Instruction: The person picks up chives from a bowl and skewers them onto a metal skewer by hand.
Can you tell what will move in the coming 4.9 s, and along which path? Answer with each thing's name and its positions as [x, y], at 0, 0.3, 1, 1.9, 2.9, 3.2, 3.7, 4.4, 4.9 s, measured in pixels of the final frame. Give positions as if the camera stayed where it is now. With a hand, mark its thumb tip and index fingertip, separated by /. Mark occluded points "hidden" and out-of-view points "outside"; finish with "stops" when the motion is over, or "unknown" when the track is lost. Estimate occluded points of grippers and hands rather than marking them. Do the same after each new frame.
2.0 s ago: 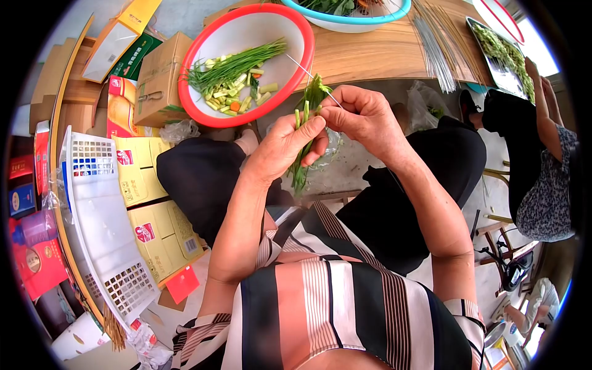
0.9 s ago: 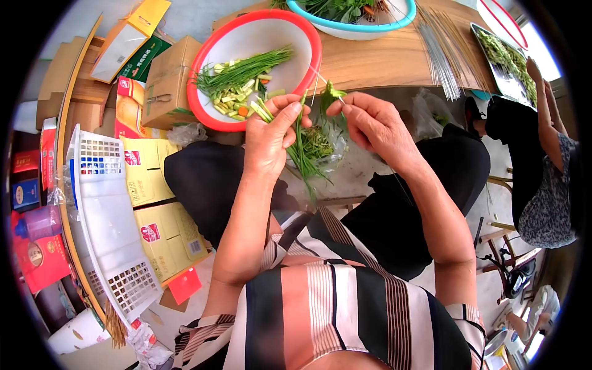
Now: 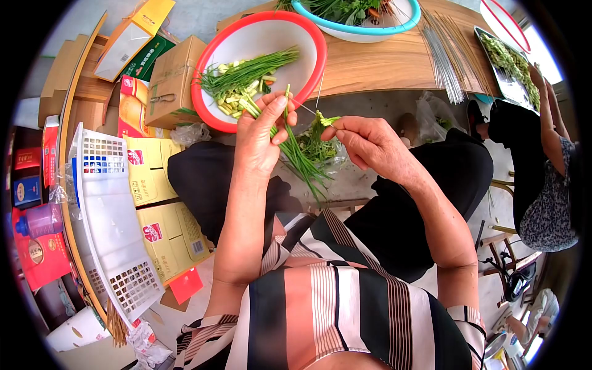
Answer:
metal skewer with chives: [326, 122] [325, 123] [326, 125] [354, 93] [345, 98] [328, 117] stops
bunch of green chives: [289, 143] [282, 144] [279, 146] [333, 130] [300, 138] [294, 140] [292, 141] [275, 140] [284, 141]
left hand: [282, 98]/[289, 96] [283, 101]/[286, 96] [290, 109]/[292, 105] [340, 119]/[337, 111] [305, 101]/[307, 96] [288, 95]/[292, 93] [284, 94]/[290, 94] [285, 97]/[288, 92] [304, 110]/[308, 105]
right hand: [340, 135]/[330, 142] [339, 135]/[330, 142] [337, 135]/[327, 144] [346, 112]/[346, 112] [352, 111]/[341, 120] [340, 130]/[330, 138] stops

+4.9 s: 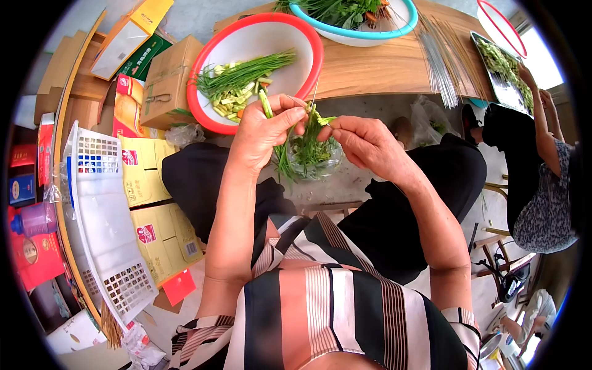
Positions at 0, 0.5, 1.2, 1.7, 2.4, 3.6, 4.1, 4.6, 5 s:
metal skewer with chives: [325, 122] [344, 97] [351, 93] [342, 100] [324, 118] [342, 101] [345, 94] [351, 90] [339, 101]
bunch of green chives: [279, 143] [323, 127] [300, 130] [295, 135] [277, 131] [305, 130] [326, 123] [319, 130] [288, 134]
left hand: [300, 113]/[304, 108] [336, 121]/[330, 113] [308, 105]/[314, 103] [303, 104]/[303, 98] [280, 92]/[285, 89] [312, 111]/[310, 109] [341, 121]/[336, 111] [321, 116]/[322, 109] [295, 101]/[298, 95]
right hand: [336, 134]/[327, 143] [335, 120]/[335, 113] [344, 113]/[344, 116] [348, 114]/[337, 119] [335, 129]/[322, 133] [340, 118]/[335, 120] [337, 117]/[337, 111] [341, 109]/[340, 110] [345, 113]/[330, 118]

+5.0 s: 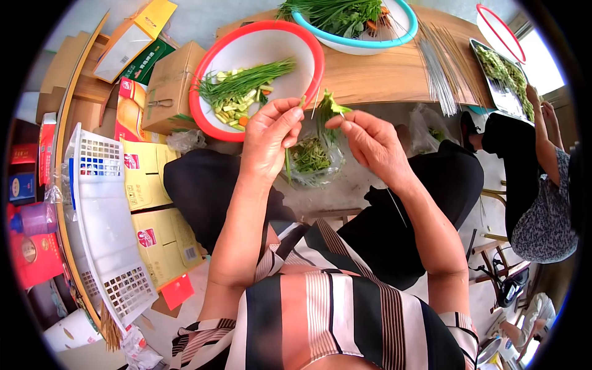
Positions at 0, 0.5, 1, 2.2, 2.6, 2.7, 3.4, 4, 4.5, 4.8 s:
metal skewer with chives: [339, 112] [324, 129] [325, 130] [327, 128] [326, 130] [328, 131] [395, 81] [385, 70] [379, 70] [379, 80]
bunch of green chives: [290, 143] [281, 140] [280, 144] [309, 144] [295, 151] [298, 158] hidden hidden hidden hidden
bunch of green chives: hidden hidden hidden hidden hidden hidden [251, 75] [258, 71] [213, 52] [265, 108]
left hand: [297, 111]/[300, 105] [281, 101]/[289, 96] [280, 104]/[288, 98] [317, 123]/[324, 115] [306, 121]/[314, 120] [314, 127]/[321, 128] [272, 79]/[273, 77] [276, 68]/[277, 62] [215, 22]/[224, 20] [266, 61]/[287, 66]
right hand: [345, 124]/[331, 128] [335, 143]/[323, 145] [335, 143]/[324, 146] [336, 137]/[323, 148] [338, 139]/[334, 151] [337, 140]/[335, 151] [400, 90]/[390, 98] [389, 78]/[380, 87] [382, 82]/[371, 89] [378, 95]/[371, 99]

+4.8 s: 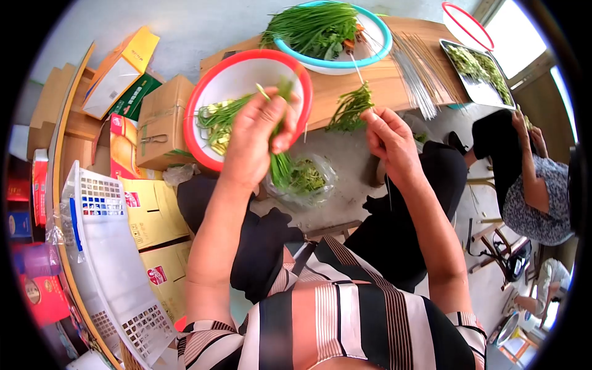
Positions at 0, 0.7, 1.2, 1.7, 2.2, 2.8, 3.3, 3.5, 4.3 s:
metal skewer with chives: [370, 102] [357, 126] [369, 123] [345, 132] [333, 169] [333, 169] [332, 171] [331, 165] [340, 132]
bunch of green chives: [279, 139] [312, 172] [289, 163] [303, 175] [279, 165] [279, 165] [280, 167] [288, 172] [303, 164]
left hand: [277, 96]/[293, 98] [331, 148]/[337, 142] [293, 121]/[303, 126] [327, 148]/[325, 142] [290, 127]/[295, 123] [289, 128]/[294, 126] [295, 135]/[299, 133] [313, 148]/[315, 144] [331, 159]/[333, 153]
right hand: [371, 115]/[364, 120] [351, 135]/[350, 139] [359, 133]/[360, 138] [344, 142]/[338, 147] [343, 185]/[333, 189] [344, 187]/[333, 190] [341, 188]/[330, 192] [340, 179]/[328, 183] [334, 148]/[333, 149]

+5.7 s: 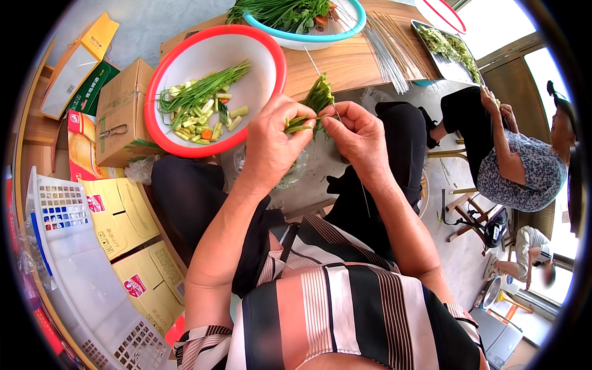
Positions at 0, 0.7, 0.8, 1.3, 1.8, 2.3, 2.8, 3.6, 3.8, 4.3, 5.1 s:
metal skewer with chives: [332, 102] [324, 98] [322, 97] [347, 93] [320, 140] [317, 143] [317, 144] [319, 145] [320, 145] [320, 147] [313, 140]
bunch of green chives: [289, 134] [282, 141] [278, 142] [256, 145] [254, 145] [254, 144] [254, 143] [254, 145] [253, 146] [254, 146] [263, 145]
left hand: [309, 123]/[309, 116] [310, 124]/[308, 123] [308, 122]/[307, 121] [273, 105]/[277, 101] [263, 99]/[268, 94] stops
right hand: [324, 121]/[323, 119] [320, 119]/[325, 116] [318, 117]/[322, 116] [349, 104]/[341, 110] [332, 158]/[321, 159] [330, 160]/[320, 161] [330, 161]/[319, 161] [331, 161]/[320, 162] [334, 162]/[323, 164] [334, 163]/[321, 166] [325, 152]/[312, 160]

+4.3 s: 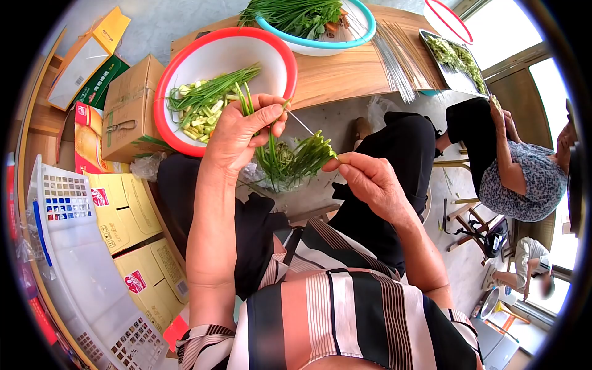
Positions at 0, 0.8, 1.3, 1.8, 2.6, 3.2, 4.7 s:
metal skewer with chives: [330, 152] [323, 145] [338, 106] [351, 105] [345, 149] [340, 149] [340, 153]
bunch of green chives: [266, 148] [275, 148] [301, 144] [291, 144] [284, 146] [284, 144] [278, 148]
left hand: [278, 106]/[284, 105] [301, 123]/[303, 121] [331, 138]/[325, 138] [310, 113]/[315, 116] [296, 107]/[302, 105] [295, 106]/[297, 105] [295, 108]/[297, 108]
right hand: [344, 168]/[331, 171] [335, 157]/[322, 164] [330, 128]/[328, 122] [343, 119]/[340, 125] [355, 166]/[342, 168] [351, 168]/[339, 169] [351, 171]/[339, 173]

